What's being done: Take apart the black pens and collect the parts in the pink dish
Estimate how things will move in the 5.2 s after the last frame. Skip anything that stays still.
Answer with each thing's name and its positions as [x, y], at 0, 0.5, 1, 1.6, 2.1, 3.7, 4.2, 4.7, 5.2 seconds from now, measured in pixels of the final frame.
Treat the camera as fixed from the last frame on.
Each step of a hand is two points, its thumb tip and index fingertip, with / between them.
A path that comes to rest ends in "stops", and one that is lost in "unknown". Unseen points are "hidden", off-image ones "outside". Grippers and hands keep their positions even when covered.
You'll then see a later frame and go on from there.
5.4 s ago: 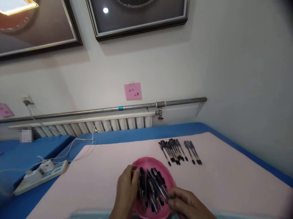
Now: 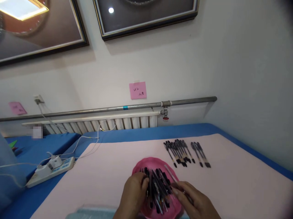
black pen with clear barrel: [174, 179] [173, 196] [160, 184] [160, 186] [187, 190] hidden hidden hidden hidden
black pen with clear barrel: [197, 155] [197, 155] [197, 155] [197, 155] [197, 155] hidden [166, 195] stops
left hand: [146, 178]/[151, 181] [167, 182]/[169, 188] [154, 172]/[156, 179] [154, 172]/[154, 182] [153, 176]/[151, 185] [142, 166]/[135, 178] [156, 173]/[158, 177] [153, 172]/[154, 176] [153, 172]/[153, 178]
right hand: [174, 189]/[171, 190] [175, 195]/[173, 209] [170, 202]/[172, 208] [171, 198]/[174, 213] [183, 187]/[179, 185] unknown

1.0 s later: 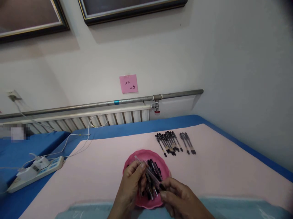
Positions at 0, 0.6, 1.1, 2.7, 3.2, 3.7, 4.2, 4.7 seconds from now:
black pen with clear barrel: [150, 173] [150, 174] [174, 175] hidden hidden hidden hidden hidden
black pen with clear barrel: [185, 144] [185, 144] [185, 144] hidden [155, 182] [155, 182] [156, 182] [163, 194]
left hand: [144, 162]/[146, 169] [144, 162]/[144, 171] [143, 166]/[142, 174] [133, 158]/[126, 170] [146, 163]/[148, 166] [143, 163]/[145, 166] [143, 162]/[144, 168] [136, 158]/[132, 170]
right hand: [158, 187]/[160, 192] [160, 184]/[162, 196] [171, 172]/[168, 171] unknown

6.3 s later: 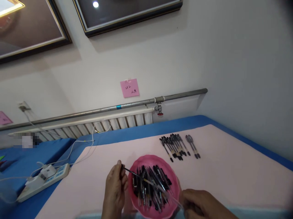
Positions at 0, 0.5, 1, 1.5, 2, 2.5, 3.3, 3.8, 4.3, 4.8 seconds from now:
black pen with clear barrel: [170, 197] [171, 192] [162, 190] [159, 184] [159, 183] [158, 186] [153, 183] [152, 188] [162, 173] hidden
thin black ink refill: [137, 176] [163, 204] [162, 205] [157, 196] [159, 197] [150, 189] [147, 189] hidden hidden hidden
left hand: [123, 160]/[121, 170] [152, 170]/[154, 180] [152, 171]/[151, 179] [148, 169]/[148, 181] [148, 168]/[148, 181] [142, 166]/[143, 179] [142, 166]/[144, 177] [132, 162]/[136, 170] [141, 174]/[142, 175] [144, 179]/[144, 174]
right hand: [189, 215]/[192, 216] [172, 196]/[175, 204] [171, 199]/[171, 215] [169, 186]/[169, 203] [169, 188]/[172, 206] [164, 195]/[167, 202] [158, 191]/[155, 193] [167, 207]/[162, 201] [167, 181]/[162, 179] [194, 148]/[193, 147]

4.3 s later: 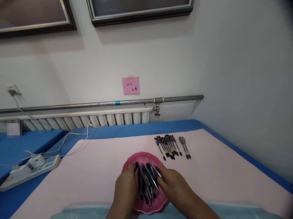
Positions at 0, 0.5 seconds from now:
right hand: [159, 177]/[154, 175] [186, 149]/[185, 148]

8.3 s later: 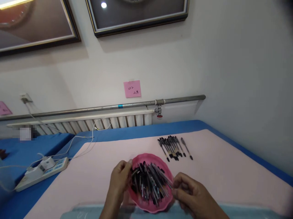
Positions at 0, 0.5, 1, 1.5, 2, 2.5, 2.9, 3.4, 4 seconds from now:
black pen with clear barrel: [164, 177] [164, 162] [163, 170] [169, 160] [153, 158] [160, 162] [161, 162] [160, 160] [164, 159]
left hand: [134, 158]/[128, 170] [132, 170]/[136, 168] [139, 173]/[139, 171] [139, 172]/[141, 170] [148, 171]/[150, 169] [158, 178]/[159, 188] [159, 172]/[158, 183] [162, 176]/[156, 183] [153, 175]/[152, 185]
right hand: [173, 189]/[176, 190] [169, 168]/[172, 176] [166, 169]/[171, 176] [171, 162]/[168, 164] [159, 170]/[154, 164] [156, 171]/[160, 172] [158, 167]/[161, 167] [157, 170]/[159, 170] [164, 165]/[163, 165]

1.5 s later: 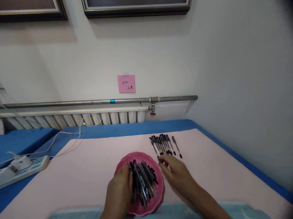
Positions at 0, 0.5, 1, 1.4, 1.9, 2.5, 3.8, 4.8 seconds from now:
black pen with clear barrel: [160, 159] [144, 157] [151, 162] [152, 162] [152, 160] [155, 158] hidden hidden
black pen with clear barrel: [177, 147] [177, 147] [177, 147] [177, 147] [177, 147] [177, 147] [148, 187] [159, 208]
left hand: [129, 172]/[131, 169] [138, 172]/[140, 168] [148, 179]/[149, 188] [149, 173]/[148, 184] [152, 177]/[146, 184] [144, 175]/[141, 186] [136, 164]/[139, 171] [144, 183]/[145, 179]
right hand: [162, 161]/[159, 163] [150, 169]/[145, 164] [146, 171]/[151, 172] [149, 168]/[152, 167] [148, 170]/[150, 170] [155, 165]/[154, 164] [161, 201]/[155, 198] outside

